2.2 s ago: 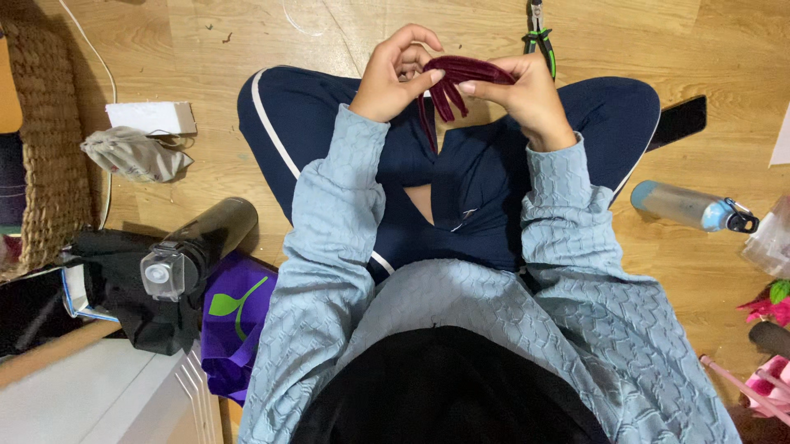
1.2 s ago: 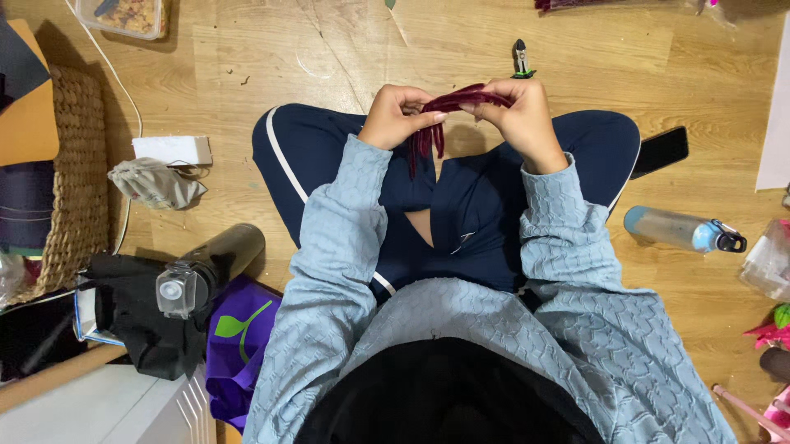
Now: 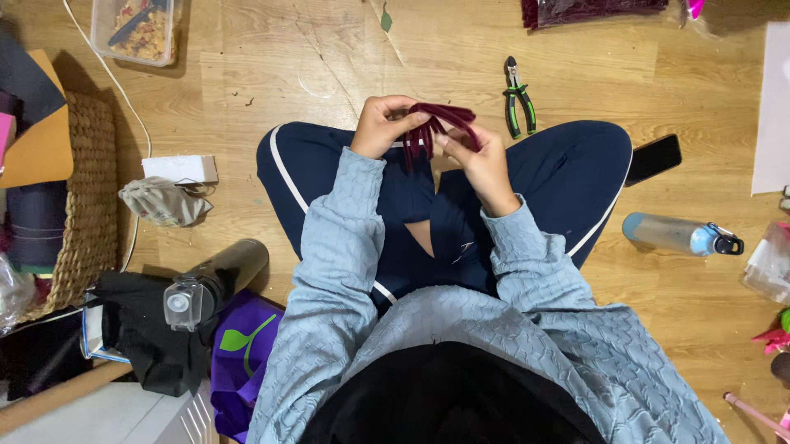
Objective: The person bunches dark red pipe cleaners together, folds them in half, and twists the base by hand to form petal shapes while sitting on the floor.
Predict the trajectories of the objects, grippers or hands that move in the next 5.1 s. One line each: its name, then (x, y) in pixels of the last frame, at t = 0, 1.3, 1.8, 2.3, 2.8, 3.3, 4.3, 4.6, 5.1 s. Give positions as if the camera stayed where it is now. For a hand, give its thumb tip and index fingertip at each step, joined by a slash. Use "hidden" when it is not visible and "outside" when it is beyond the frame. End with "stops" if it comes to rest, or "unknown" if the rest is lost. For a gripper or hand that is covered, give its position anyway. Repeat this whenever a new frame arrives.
bunch of dark red pipe cleaners: (434, 120) (425, 123) (430, 126) (428, 135) (425, 113) (423, 120) (430, 95) (426, 96) (421, 104)
left hand: (433, 116)/(430, 107) (431, 121)/(428, 113) (434, 123)/(434, 118) (439, 132)/(437, 122) (425, 98)/(425, 98) (428, 102)/(429, 103) (421, 75)/(425, 76) (419, 74)/(423, 75) (424, 81)/(430, 74)
right hand: (436, 139)/(440, 137) (436, 119)/(432, 117) (442, 109)/(445, 112) (434, 118)/(432, 117) (429, 99)/(427, 100) (436, 109)/(430, 110) (426, 85)/(438, 106) (424, 95)/(421, 106) (423, 104)/(437, 117)

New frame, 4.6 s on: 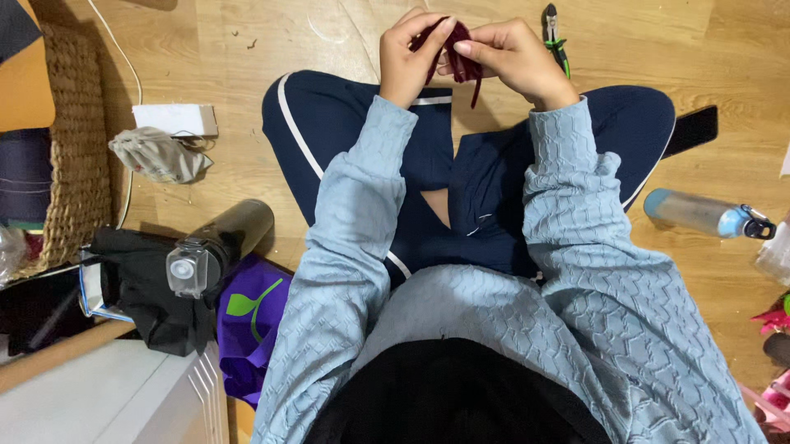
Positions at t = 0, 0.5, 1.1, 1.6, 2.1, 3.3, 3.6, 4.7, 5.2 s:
bunch of dark red pipe cleaners: (458, 49) (449, 59) (452, 57) (453, 59) (465, 60) (473, 64) (473, 67) (472, 61) (466, 73)
left hand: (451, 21)/(456, 23) (456, 31)/(463, 22) (452, 34)/(457, 28) (449, 40)/(451, 37) (455, 48)/(447, 82) (461, 54)/(462, 48) (460, 57)/(464, 55) (468, 46)/(474, 30) (466, 56)/(466, 50)
right hand: (456, 47)/(451, 61) (451, 59)/(465, 75) (444, 59)/(441, 60) (435, 66)/(436, 54) (449, 66)/(445, 69) (456, 77)/(459, 88) (457, 83)/(462, 91) (451, 74)/(450, 78) (448, 95)/(451, 98)

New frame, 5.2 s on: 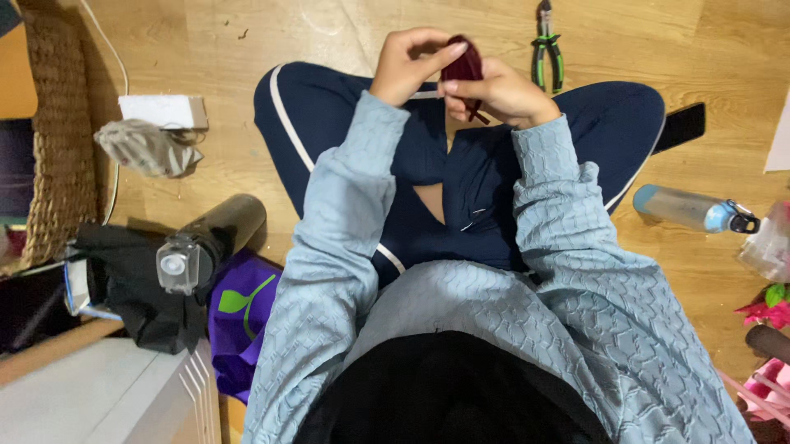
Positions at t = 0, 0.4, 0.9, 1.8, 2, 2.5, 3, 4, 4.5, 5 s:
bunch of dark red pipe cleaners: (460, 67) (465, 81) (474, 114) (433, 31) (430, 35) (459, 70) (454, 88) (452, 108) (462, 40) (441, 47)
left hand: (461, 49)/(460, 44) (464, 61)/(463, 56) (474, 126)/(475, 114) (445, 36)/(441, 39) (444, 41)/(440, 41) (466, 91)/(464, 83) (473, 111)/(464, 112) (456, 135)/(452, 130) (465, 41)/(474, 39) (458, 33)/(484, 44)
right hand: (443, 89)/(446, 92) (456, 102)/(454, 114) (469, 135)/(480, 149) outside (465, 73)/(480, 28) (478, 90)/(485, 85) (473, 108)/(480, 96) (468, 123)/(463, 83) (460, 63)/(460, 82) (442, 92)/(439, 82)

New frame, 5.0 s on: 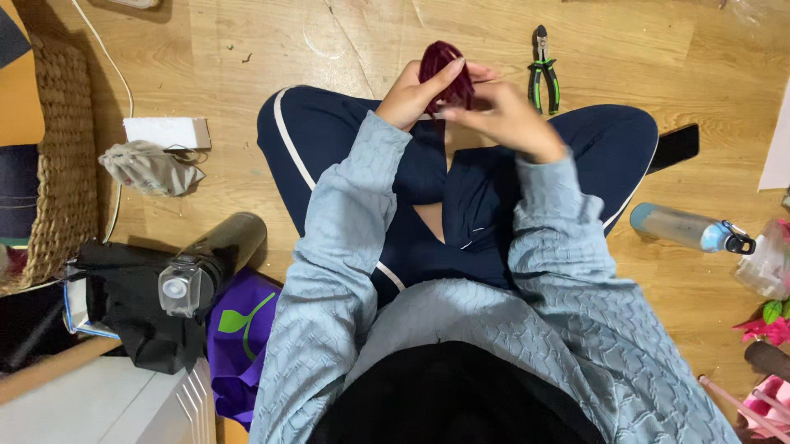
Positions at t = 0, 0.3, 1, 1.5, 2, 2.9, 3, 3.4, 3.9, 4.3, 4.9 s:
bunch of dark red pipe cleaners: (446, 74) (452, 91) (449, 91) (458, 88) (455, 86) (467, 69) (466, 68) (462, 70) (470, 66) (470, 64) (470, 77)
left hand: (463, 63)/(487, 72) (471, 88)/(483, 96) (476, 95)/(480, 113) (480, 100)/(476, 124) (477, 107)/(481, 124) (457, 81)/(468, 70) (455, 80)/(463, 73) (454, 78)/(454, 68) (446, 67)/(467, 80) (448, 69)/(460, 93) (449, 95)/(429, 95)
right hand: (445, 117)/(443, 106) (469, 74)/(466, 47) (454, 59)/(434, 63) (472, 51)/(455, 54) (458, 59)/(440, 67) (471, 62)/(466, 68) (471, 62)/(458, 65) (456, 71)/(431, 67) (470, 58)/(437, 59) (456, 65)/(433, 64) (451, 83)/(452, 108)

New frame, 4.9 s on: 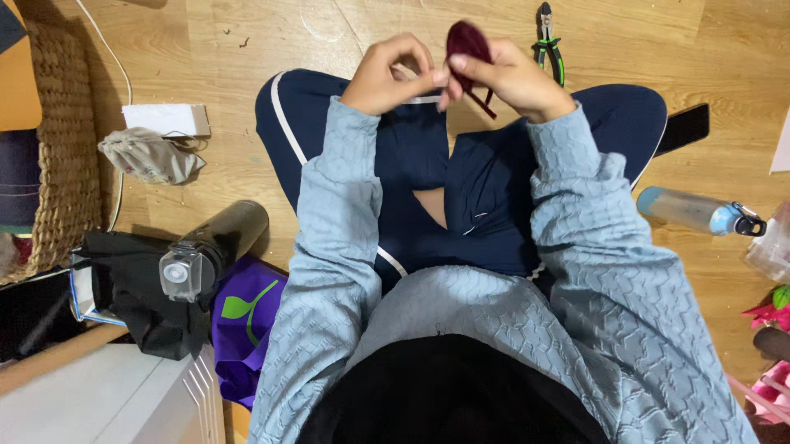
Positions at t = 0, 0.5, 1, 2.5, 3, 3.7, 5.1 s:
bunch of dark red pipe cleaners: (468, 54) (450, 84) (458, 98) (465, 122) (464, 106) (457, 108) (448, 128)
left hand: (447, 74)/(426, 75) (455, 80)/(449, 76) (456, 78)/(452, 93) (485, 138)/(485, 148) (485, 122)/(467, 134) (479, 125)/(475, 132) (469, 123)/(469, 117)
right hand: (448, 61)/(450, 88) (440, 101)/(463, 119) (460, 114)/(462, 133) (475, 135)/(493, 118) (476, 120)/(496, 121) (463, 118)/(473, 100) (446, 117)/(465, 107)

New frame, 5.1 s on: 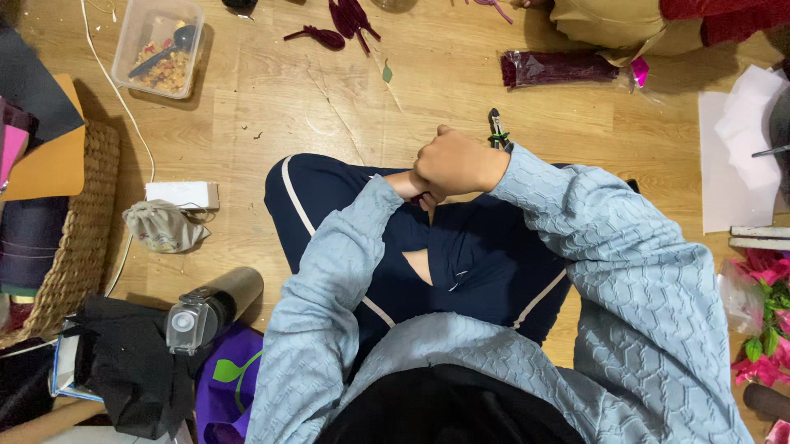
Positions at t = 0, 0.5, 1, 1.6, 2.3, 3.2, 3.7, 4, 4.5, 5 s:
bunch of dark red pipe cleaners: (427, 196) (438, 168) (424, 137) (431, 143) (433, 155) (445, 155) (447, 155) (447, 154) (448, 157) (448, 161)
left hand: (444, 195)/(444, 190) (439, 172)/(445, 161) (436, 139)/(427, 136) (434, 143)/(427, 141) (433, 151)/(430, 144) (431, 147)/(438, 144) (432, 150)/(437, 139) stops
right hand: (425, 184)/(440, 176) (440, 168)/(447, 164) (436, 150)/(434, 134) (430, 150)/(427, 146) (436, 155)/(432, 163) (440, 152)/(438, 170) (434, 154)/(438, 170) (435, 156)/(438, 169) (435, 158)/(437, 173) (432, 162)/(440, 179)

